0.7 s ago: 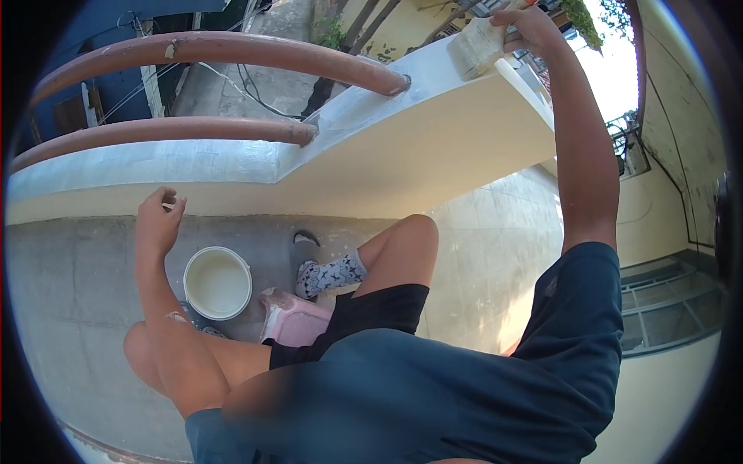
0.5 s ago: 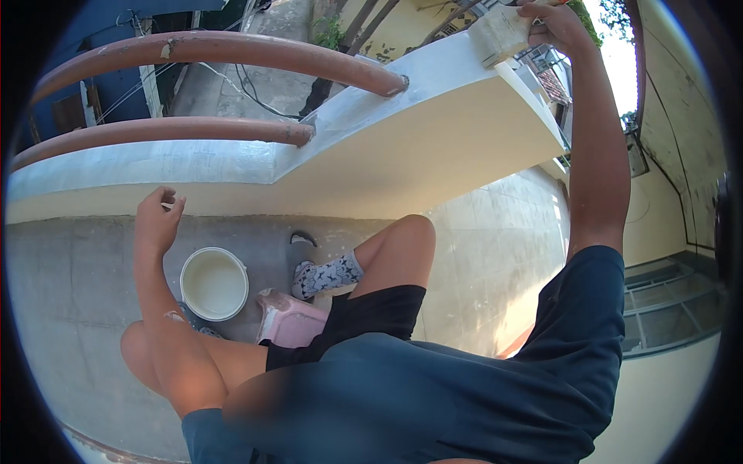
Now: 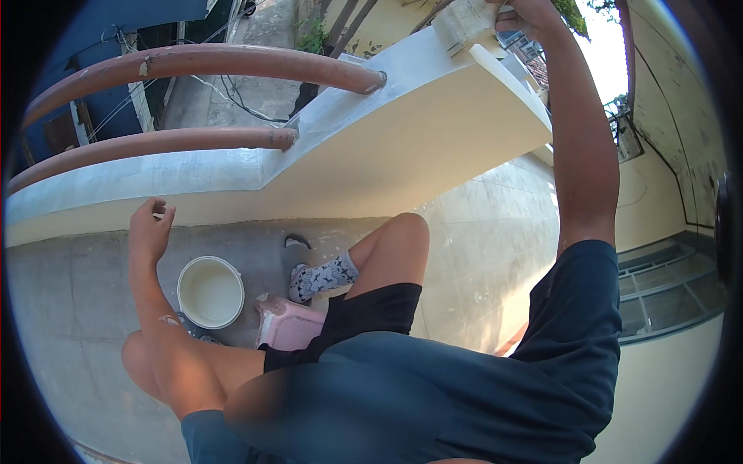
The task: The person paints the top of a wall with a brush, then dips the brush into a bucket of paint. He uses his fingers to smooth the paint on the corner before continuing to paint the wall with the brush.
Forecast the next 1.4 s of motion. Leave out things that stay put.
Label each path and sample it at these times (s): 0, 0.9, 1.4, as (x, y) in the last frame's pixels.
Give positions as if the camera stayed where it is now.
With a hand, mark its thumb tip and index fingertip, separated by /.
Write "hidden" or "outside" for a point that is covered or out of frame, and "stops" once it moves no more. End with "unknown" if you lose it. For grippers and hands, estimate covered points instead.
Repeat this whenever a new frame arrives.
wide paint brush: (470, 20) (475, 23) (496, 7)
right hand: outside (488, 1)/(486, 1) outside

